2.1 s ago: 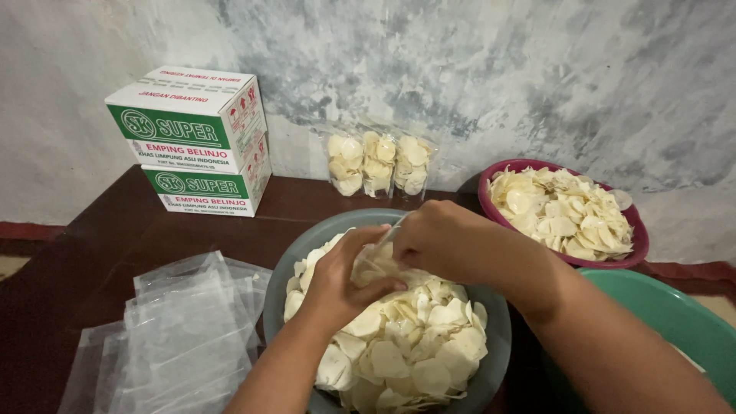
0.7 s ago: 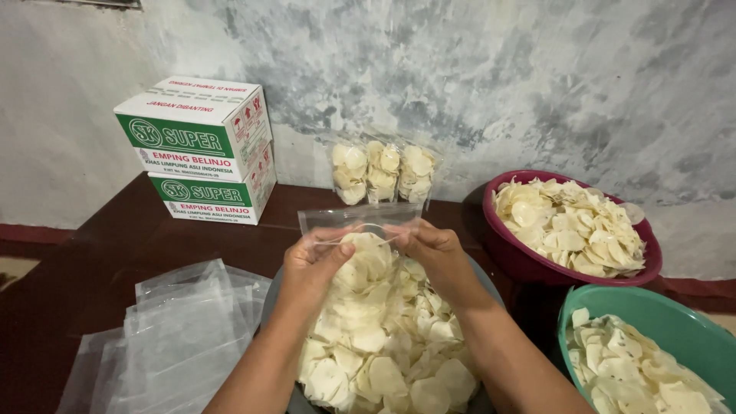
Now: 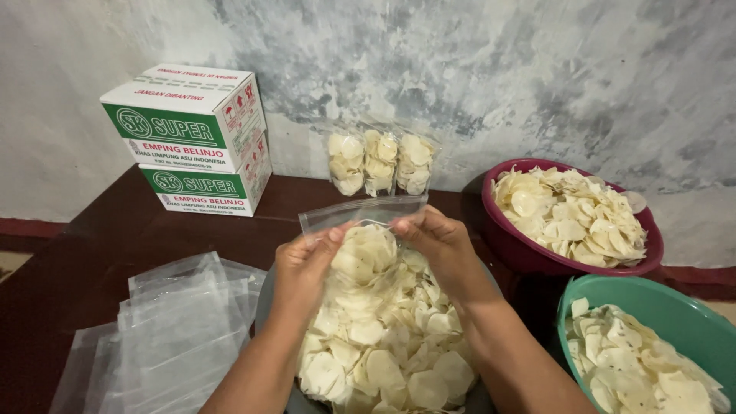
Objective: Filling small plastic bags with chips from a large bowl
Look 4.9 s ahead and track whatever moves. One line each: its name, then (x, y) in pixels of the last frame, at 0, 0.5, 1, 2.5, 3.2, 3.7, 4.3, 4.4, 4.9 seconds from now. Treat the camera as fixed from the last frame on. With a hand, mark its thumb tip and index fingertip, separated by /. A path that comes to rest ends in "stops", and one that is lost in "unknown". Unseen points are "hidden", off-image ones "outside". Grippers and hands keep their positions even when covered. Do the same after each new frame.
clear zip bag full of chips: (365, 262) (368, 262) (368, 264) (364, 271) (362, 264) (365, 258) (367, 263) (367, 262) (363, 225)
left hand: (341, 230)/(350, 224) (351, 237)/(347, 211) (348, 238)/(355, 226) (356, 245)/(358, 243) (337, 233)/(339, 221) (327, 224)/(340, 218) (359, 229)/(346, 174) (369, 232)/(360, 188) (282, 182)/(283, 178)
right hand: (394, 226)/(391, 227) (397, 224)/(398, 237) (396, 233)/(396, 222) (392, 242)/(393, 241) (400, 224)/(400, 238) (401, 220)/(398, 230) (400, 231)/(398, 234) (399, 229)/(399, 232) (468, 205)/(441, 189)

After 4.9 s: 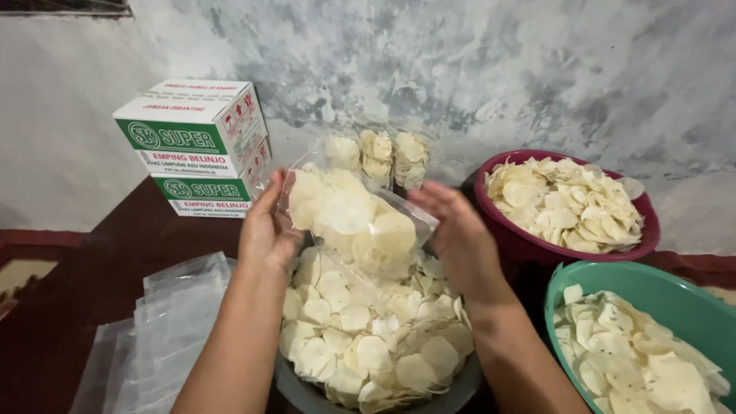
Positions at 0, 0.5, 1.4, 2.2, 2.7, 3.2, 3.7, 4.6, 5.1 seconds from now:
clear zip bag full of chips: (352, 216) (382, 249) (381, 290) (376, 284) (249, 287) (241, 126) (285, 156) (297, 153) (278, 148)
left hand: (276, 178)/(278, 176) (306, 194)/(283, 214) (372, 326)/(378, 262) (370, 296)/(297, 250) (356, 307)/(288, 226) (311, 185)/(285, 142) (318, 195)/(292, 171) (332, 209)/(306, 181) (325, 206)/(292, 174)
right hand: (448, 193)/(425, 180) (403, 283)/(400, 229) (404, 324)/(401, 259) (424, 298)/(410, 267) (377, 268)/(380, 224) (328, 154)/(340, 133) (322, 185)/(333, 178) (327, 191)/(332, 178) (317, 186)/(321, 178)

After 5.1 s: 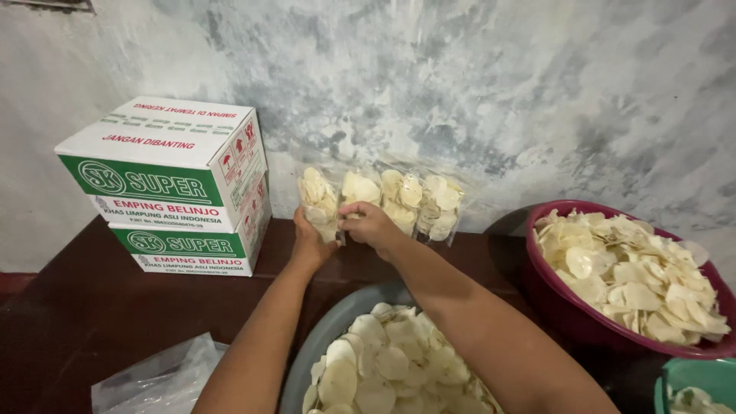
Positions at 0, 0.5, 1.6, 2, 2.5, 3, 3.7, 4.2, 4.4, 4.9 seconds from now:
clear zip bag full of chips: (319, 200) (346, 244) stops
clear plastic zip bag: hidden hidden (327, 263) (382, 218) (447, 276) (401, 283) (402, 286) (415, 290) (414, 302) (420, 319)
left hand: (340, 242)/(301, 203) (365, 239)/(351, 210) (347, 303)/(356, 293) (366, 290)/(374, 278) (484, 347)/(458, 343) (448, 361)/(446, 320) (483, 379)/(481, 342) (489, 390)/(494, 362) outside/(517, 382) (445, 399)/(489, 331)
right hand: (338, 224)/(340, 212) (368, 246)/(365, 237) (507, 352)/(494, 326) (520, 349)/(503, 323) (486, 328)/(476, 315) (470, 357)/(471, 310) (503, 315)/(431, 336) outside/(447, 328) outside/(447, 331) (530, 387)/(463, 358)

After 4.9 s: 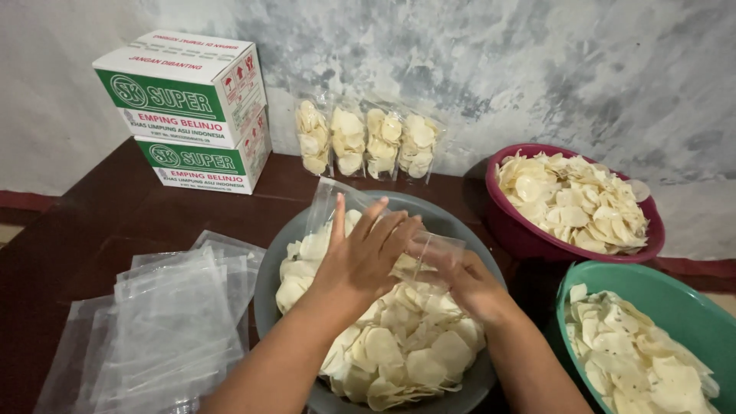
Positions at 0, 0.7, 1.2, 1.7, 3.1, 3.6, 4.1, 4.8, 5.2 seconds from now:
clear plastic zip bag: (382, 230) (376, 233) (361, 227) (346, 232) (373, 239) stops
small bunch of pale chips: hidden hidden hidden hidden hidden (423, 209) (357, 243) (345, 249) (350, 253)
small bunch of pale chips: hidden hidden hidden hidden hidden hidden hidden (400, 240) (419, 212)
left hand: (391, 278)/(418, 215) (382, 273)/(392, 208) (359, 263)/(328, 200) (355, 261)/(306, 203) (371, 279)/(347, 209) (368, 279)/(348, 210) (363, 275)/(346, 210) (363, 273)/(337, 208) (364, 278)/(343, 213)
right hand: (444, 255)/(406, 248) (419, 265)/(416, 247) (412, 278)/(409, 263) (350, 355)/(330, 354) (389, 257)/(391, 230) (443, 210)/(445, 184) (430, 205)/(420, 196) (407, 247)/(411, 217) (427, 225)/(451, 191)

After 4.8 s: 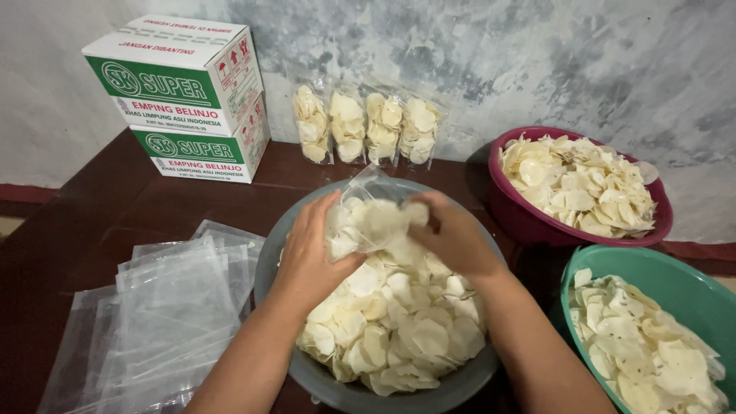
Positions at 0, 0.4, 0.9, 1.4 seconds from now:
clear plastic zip bag: (368, 219) (372, 222) (380, 231) (383, 243)
small bunch of pale chips: (403, 224) (422, 195) (413, 218) (404, 237)
left hand: (365, 257)/(337, 192) (366, 263)/(344, 197) (362, 270)/(352, 205) (368, 279)/(365, 215)
right hand: (409, 231)/(413, 200) (430, 208)/(454, 172) (420, 227)/(424, 217) (410, 232)/(422, 209)

